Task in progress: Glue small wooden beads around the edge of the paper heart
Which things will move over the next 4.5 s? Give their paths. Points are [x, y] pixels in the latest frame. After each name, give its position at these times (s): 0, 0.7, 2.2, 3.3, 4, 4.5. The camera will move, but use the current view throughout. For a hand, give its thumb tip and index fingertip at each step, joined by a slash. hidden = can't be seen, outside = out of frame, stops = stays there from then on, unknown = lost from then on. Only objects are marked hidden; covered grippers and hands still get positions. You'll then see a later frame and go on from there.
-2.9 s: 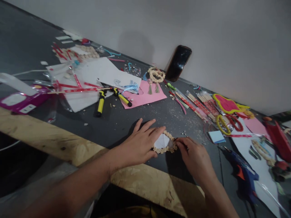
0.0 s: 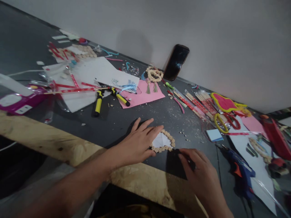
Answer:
right hand: [185, 155]/[181, 152] [174, 154]/[171, 148] [174, 152]/[174, 149] [173, 153]/[172, 146] [172, 153]/[170, 147] [202, 168]/[202, 159]

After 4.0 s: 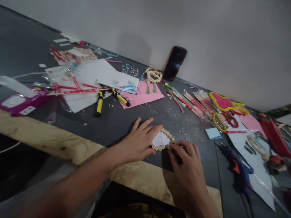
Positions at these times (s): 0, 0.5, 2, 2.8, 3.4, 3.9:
small wooden bead: hidden [188, 162] [166, 149] hidden hidden hidden
right hand: [172, 151]/[169, 145] [200, 165]/[201, 156] [169, 152]/[167, 146] stops

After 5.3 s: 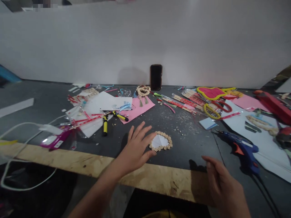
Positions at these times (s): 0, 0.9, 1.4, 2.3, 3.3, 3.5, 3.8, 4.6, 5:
left hand: [155, 151]/[157, 135] [164, 164]/[163, 147] [164, 163]/[163, 147] [163, 164]/[163, 147] [152, 153]/[159, 126] [152, 151]/[160, 126] stops
right hand: [204, 165]/[200, 158] [170, 160]/[167, 151] [169, 159]/[167, 150] [180, 158]/[173, 149] [173, 143]/[170, 137] stops

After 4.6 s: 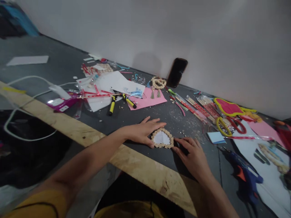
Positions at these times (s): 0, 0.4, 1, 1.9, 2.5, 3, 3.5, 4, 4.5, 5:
right hand: [175, 146]/[174, 139] [175, 146]/[174, 138] [174, 146]/[174, 138] [176, 146]/[176, 140] [179, 147]/[177, 146] [175, 148]/[172, 146] [175, 148]/[172, 146] [174, 148]/[174, 145] [175, 148]/[174, 144] [172, 151]/[168, 149]

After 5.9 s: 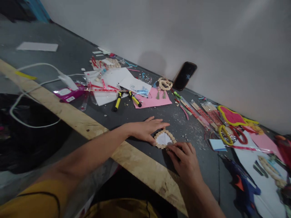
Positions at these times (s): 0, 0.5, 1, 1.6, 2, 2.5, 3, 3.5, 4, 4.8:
white paper heart with wooden bead border: [164, 139] [165, 140] [170, 144] [171, 146] [169, 144] [167, 141] [166, 141] [167, 142] stops
left hand: [156, 146]/[172, 125] [156, 147]/[171, 125] [161, 148]/[168, 131] [163, 154]/[168, 147] [163, 151]/[167, 146] [163, 150]/[167, 146] [163, 149]/[166, 147] [163, 151]/[168, 145] [168, 152]/[170, 148] [166, 151]/[169, 148]
right hand: [170, 150]/[167, 147] [173, 151]/[173, 144] [221, 206]/[218, 190] [202, 203]/[197, 190] [184, 171]/[180, 163] [172, 153]/[170, 146] [171, 150]/[168, 146] [176, 154]/[174, 146] [184, 160]/[176, 154] [180, 155]/[173, 149]

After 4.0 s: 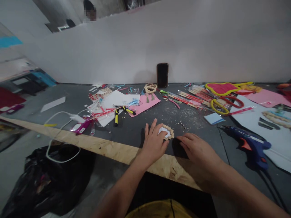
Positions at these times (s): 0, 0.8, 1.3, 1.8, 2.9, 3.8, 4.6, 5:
left hand: [166, 140]/[168, 136] [165, 140]/[167, 136] [165, 138]/[167, 137] [165, 139]/[167, 137] [163, 146]/[165, 138] [165, 149]/[165, 138] stops
right hand: [183, 142]/[176, 139] [177, 139]/[171, 137] [173, 136]/[169, 137] [173, 137]/[168, 137] [178, 138]/[175, 138] [171, 138]/[167, 136] [170, 137]/[166, 137] [168, 137]/[166, 137]

